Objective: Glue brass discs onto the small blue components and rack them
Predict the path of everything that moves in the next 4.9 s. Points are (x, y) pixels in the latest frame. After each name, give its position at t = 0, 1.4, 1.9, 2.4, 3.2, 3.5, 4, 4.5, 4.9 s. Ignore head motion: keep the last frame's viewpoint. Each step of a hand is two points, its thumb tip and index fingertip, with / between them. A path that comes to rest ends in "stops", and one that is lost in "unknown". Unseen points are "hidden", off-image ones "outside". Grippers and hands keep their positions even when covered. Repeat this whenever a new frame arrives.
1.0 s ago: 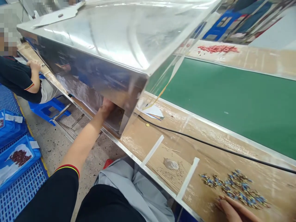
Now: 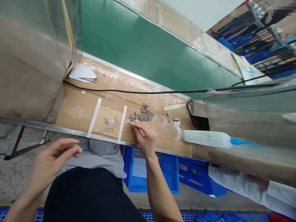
brass disc: (76, 146) (96, 131) stops
small blue component: (132, 123) (111, 122) (109, 122) (113, 122) (113, 123) (113, 124) (114, 120) (117, 122) (113, 122)
left hand: (76, 146)/(77, 143) (98, 131)/(99, 131) stops
right hand: (135, 127)/(132, 126) (117, 123)/(111, 122) (115, 123)/(109, 122) (118, 122)/(113, 122) (118, 124)/(113, 124) (119, 125)/(113, 125) (119, 122)/(115, 121) (121, 122)/(117, 121) (118, 124)/(112, 123)

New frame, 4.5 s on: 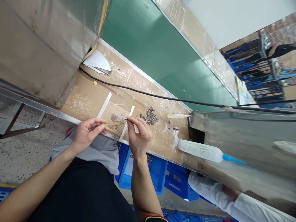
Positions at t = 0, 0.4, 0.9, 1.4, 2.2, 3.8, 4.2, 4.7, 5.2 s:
brass disc: (104, 125) (103, 125) (104, 125) (108, 131) (113, 135) (114, 141) (116, 143) stops
small blue component: (125, 119) (122, 118) (122, 119) (125, 131) (116, 136) (116, 142) (118, 146) (116, 148) (116, 148)
left hand: (106, 125)/(106, 123) (106, 125)/(106, 123) (105, 125)/(106, 123) (111, 133)/(112, 126) (113, 138)/(119, 130) (112, 145)/(121, 133) (114, 146)/(118, 145) (111, 144)/(116, 146) (110, 144)/(114, 148)
right hand: (130, 120)/(126, 118) (126, 121)/(121, 120) (126, 122)/(121, 120) (129, 133)/(128, 131) (121, 138)/(119, 137) (120, 148)/(118, 147) (117, 156)/(119, 157) (114, 159)/(117, 161) unknown

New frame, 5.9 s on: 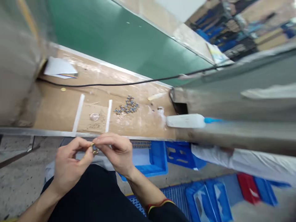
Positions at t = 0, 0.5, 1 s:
brass disc: (92, 145) (141, 148) (160, 149)
small blue component: (95, 150) (142, 149) (160, 149)
left hand: (92, 147)/(94, 148) (124, 142)/(120, 141) (131, 157)/(127, 152)
right hand: (99, 144)/(95, 145) (122, 147)/(121, 144) (160, 148)/(158, 144)

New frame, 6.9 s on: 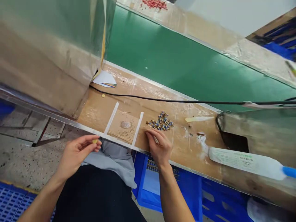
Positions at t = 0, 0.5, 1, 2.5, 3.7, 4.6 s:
brass disc: (95, 142) (105, 134) (103, 143) (101, 142) (102, 141) (117, 141)
small blue component: (144, 129) (138, 127) (129, 125) (129, 125) (131, 127) (144, 137)
left hand: (96, 144)/(96, 138) (106, 134)/(109, 133) (105, 144)/(105, 143) (104, 142)/(104, 142) (104, 142)/(106, 140) (120, 144)/(122, 138)
right hand: (148, 133)/(146, 130) (142, 130)/(139, 128) (134, 127)/(129, 126) (135, 127)/(129, 126) (136, 128)/(131, 127) (146, 137)/(148, 134)

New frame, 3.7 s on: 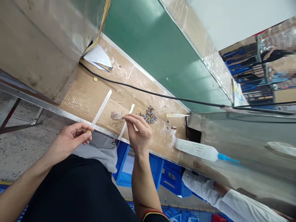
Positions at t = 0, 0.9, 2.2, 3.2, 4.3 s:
brass disc: (89, 132) (107, 133) (114, 137) (116, 140) (118, 142)
small blue component: (123, 118) (138, 130) (119, 137) (118, 141) (118, 145)
left hand: (92, 133)/(93, 131) (110, 135)/(112, 129) (115, 140)/(120, 133) (114, 143)/(124, 135) (113, 143)/(123, 140)
right hand: (128, 119)/(123, 118) (139, 130)/(141, 126) (123, 139)/(123, 138) (123, 143)/(120, 142) (118, 152)/(121, 153)

